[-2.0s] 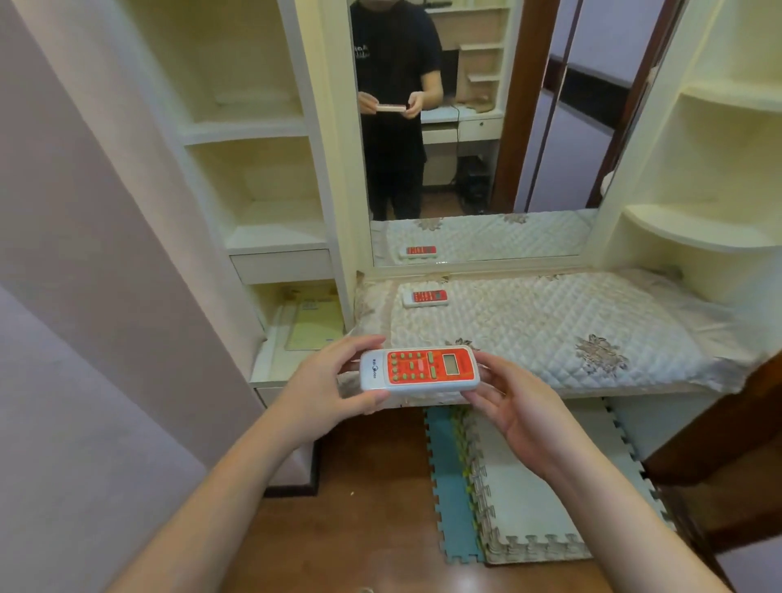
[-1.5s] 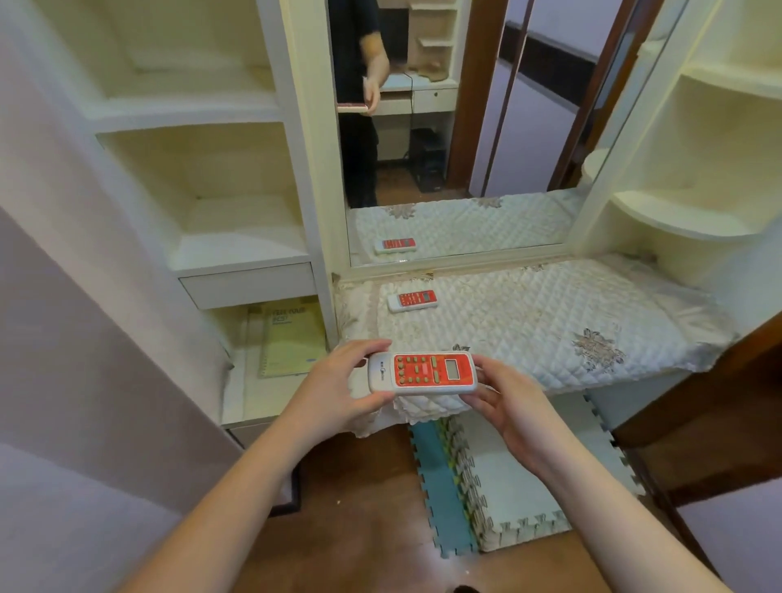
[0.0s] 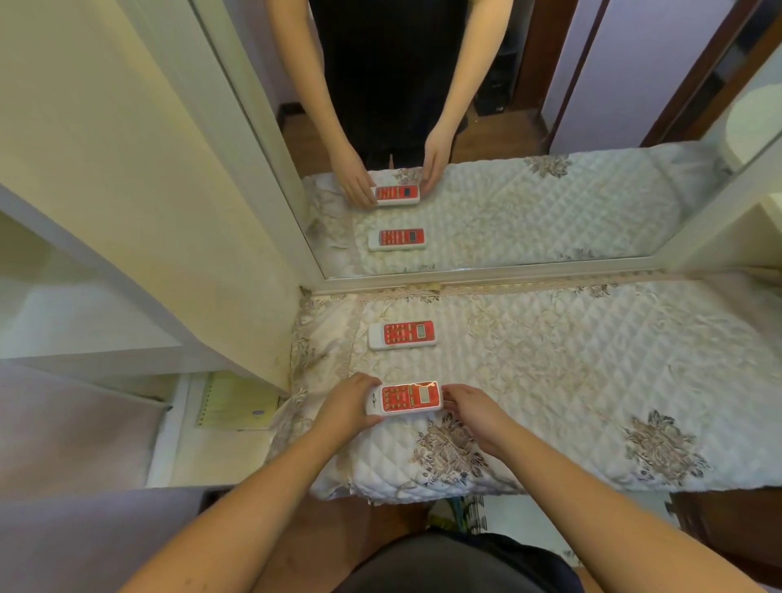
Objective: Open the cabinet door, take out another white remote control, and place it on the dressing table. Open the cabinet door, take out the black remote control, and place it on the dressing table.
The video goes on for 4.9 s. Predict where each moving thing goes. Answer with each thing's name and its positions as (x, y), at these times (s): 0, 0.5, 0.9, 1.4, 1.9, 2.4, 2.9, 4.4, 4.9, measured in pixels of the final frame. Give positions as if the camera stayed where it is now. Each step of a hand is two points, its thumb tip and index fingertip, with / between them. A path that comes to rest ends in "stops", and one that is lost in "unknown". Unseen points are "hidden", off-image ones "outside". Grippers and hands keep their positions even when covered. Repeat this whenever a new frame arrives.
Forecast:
left hand: (388, 420)/(381, 384) (387, 416)/(382, 382) (387, 417)/(383, 381) (383, 416)/(370, 376) (356, 407)/(339, 371) (296, 440)/(273, 404) outside unknown
right hand: (449, 391)/(430, 403) (452, 390)/(439, 398) (452, 392)/(439, 398) (458, 388)/(448, 390) (428, 368)/(426, 350) (358, 413)/(361, 378) outside/(233, 549) unknown

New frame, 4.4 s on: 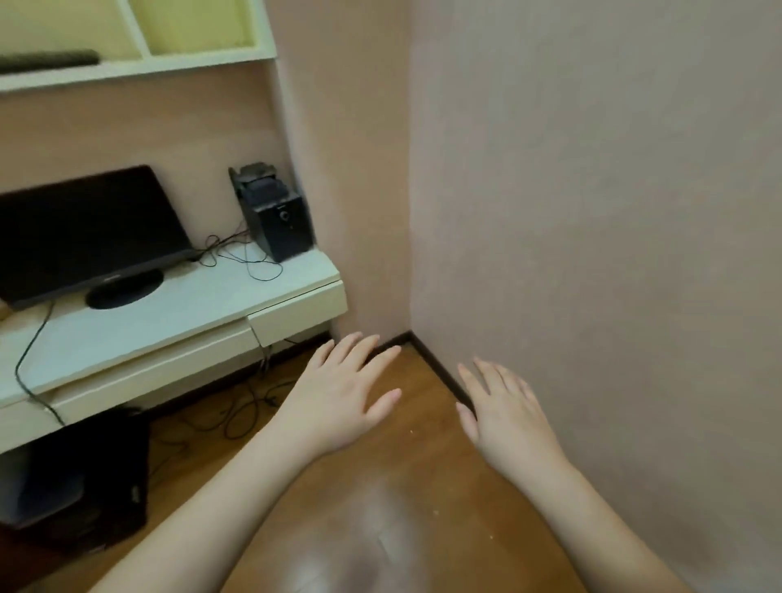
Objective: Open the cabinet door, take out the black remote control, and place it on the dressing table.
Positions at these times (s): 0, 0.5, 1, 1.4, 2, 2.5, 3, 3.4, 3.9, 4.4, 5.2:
left hand: (399, 386)/(398, 338) (226, 320)/(225, 288) (186, 231)/(191, 213) (231, 151)/(229, 143) (191, 92)/(192, 87) outside outside outside outside outside outside
right hand: (464, 406)/(469, 379) (281, 335)/(286, 304) (240, 241)/(245, 226) (274, 161)/(272, 151) (233, 101)/(233, 91) (145, 10)/outside outside outside outside outside outside

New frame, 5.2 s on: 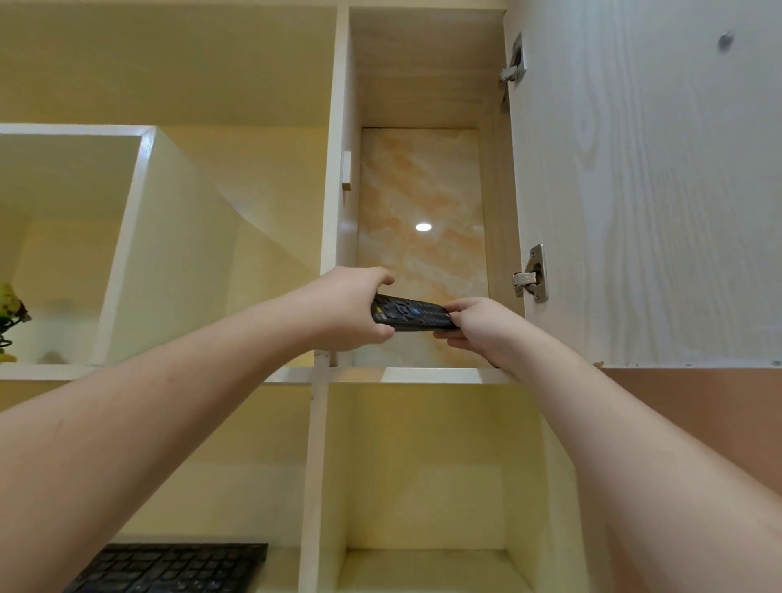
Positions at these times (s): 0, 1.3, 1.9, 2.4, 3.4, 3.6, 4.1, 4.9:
black remote control: (412, 314) (225, 501) hidden hidden hidden hidden hidden hidden
left hand: (397, 325)/(396, 271) (137, 537)/(211, 458) unknown
right hand: (461, 320)/(436, 317) (364, 508)/(359, 487) unknown

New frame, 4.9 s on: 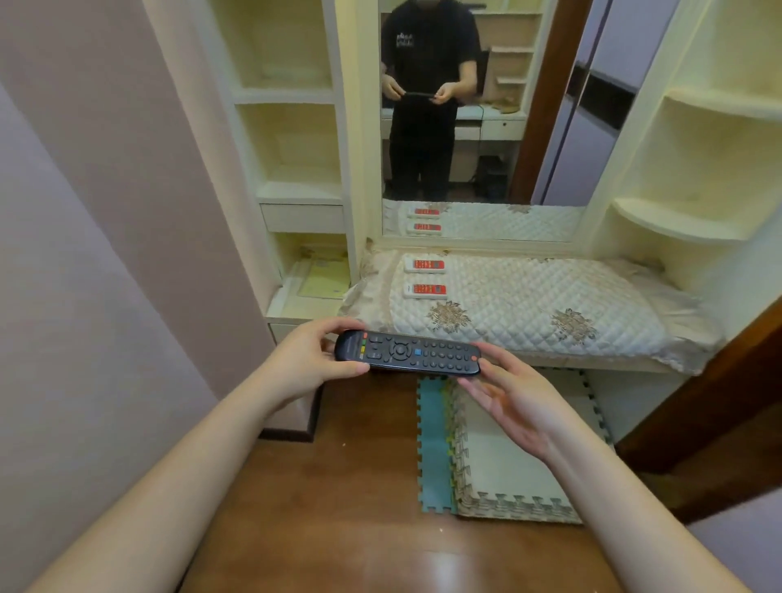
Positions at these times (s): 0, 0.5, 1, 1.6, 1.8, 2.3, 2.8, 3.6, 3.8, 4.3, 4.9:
black remote control: (408, 353) (405, 308) (444, 282) (454, 263) (446, 260) (437, 254) (446, 261) (462, 281) stops
left hand: (369, 367)/(367, 330) (373, 316)/(376, 285) (413, 287)/(420, 260) (428, 267)/(432, 246) (422, 259)/(424, 240) (416, 249)/(421, 233) (430, 247)/(438, 236) (454, 253)/(466, 255) (454, 253)/(465, 256) (455, 261)/(462, 266) (454, 263)/(463, 258)
right hand: (476, 361)/(466, 342) (461, 326)/(457, 313) (487, 298)/(485, 291) (488, 272)/(486, 268) (476, 274)/(477, 270) (457, 270)/(461, 267) (462, 279)/(466, 277) (467, 301)/(467, 302) (470, 301)/(469, 300) (477, 300)/(476, 302) (475, 299)/(475, 302)

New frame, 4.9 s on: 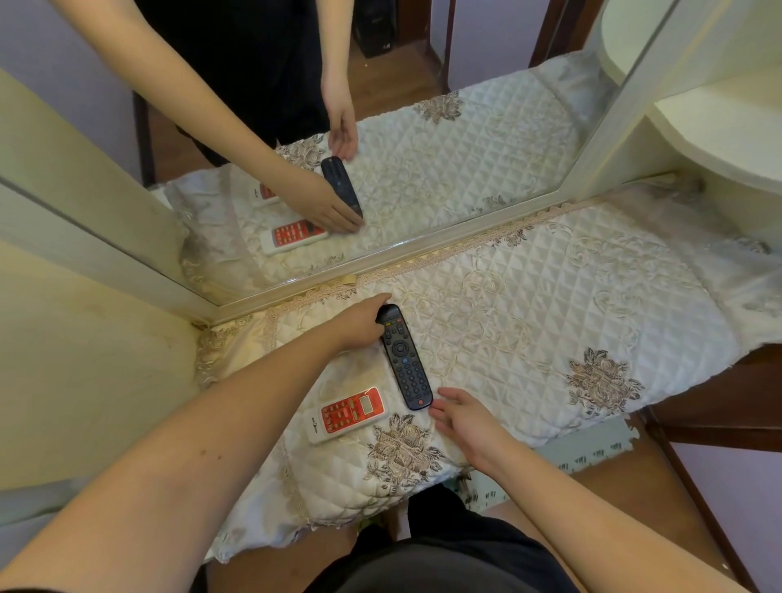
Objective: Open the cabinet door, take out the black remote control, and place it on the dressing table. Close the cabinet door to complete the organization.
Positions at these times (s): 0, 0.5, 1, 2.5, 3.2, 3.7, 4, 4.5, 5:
left hand: (377, 326)/(387, 295) (378, 319)/(383, 288) (341, 363)/(339, 328) outside unknown
right hand: (439, 405)/(437, 394) (443, 400)/(440, 391) (437, 385)/(437, 367) outside unknown

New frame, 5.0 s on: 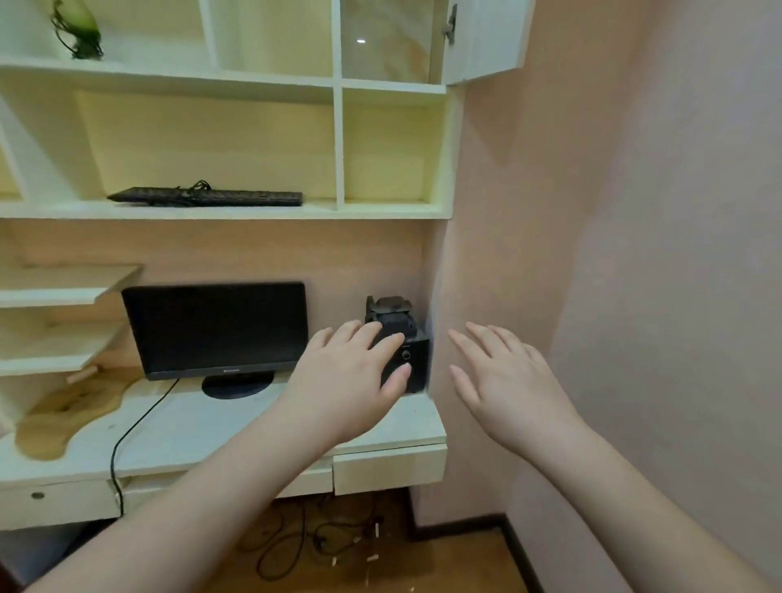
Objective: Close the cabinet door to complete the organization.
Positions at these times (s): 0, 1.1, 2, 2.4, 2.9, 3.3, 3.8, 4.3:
cream cabinet door with metal handle: (489, 34) (489, 34) outside outside outside outside outside outside
left hand: (407, 360)/(404, 326) (477, 129)/(470, 114) (498, 30)/(502, 14) outside outside (359, 7)/outside (365, 32)/outside (365, 66)/(363, 33)
right hand: (453, 364)/(452, 325) (521, 118)/(519, 93) (515, 76)/(510, 52) (455, 62)/(453, 21) (384, 61)/(387, 19) (372, 62)/(372, 25) (375, 69)/(376, 42) (387, 73)/(388, 53)

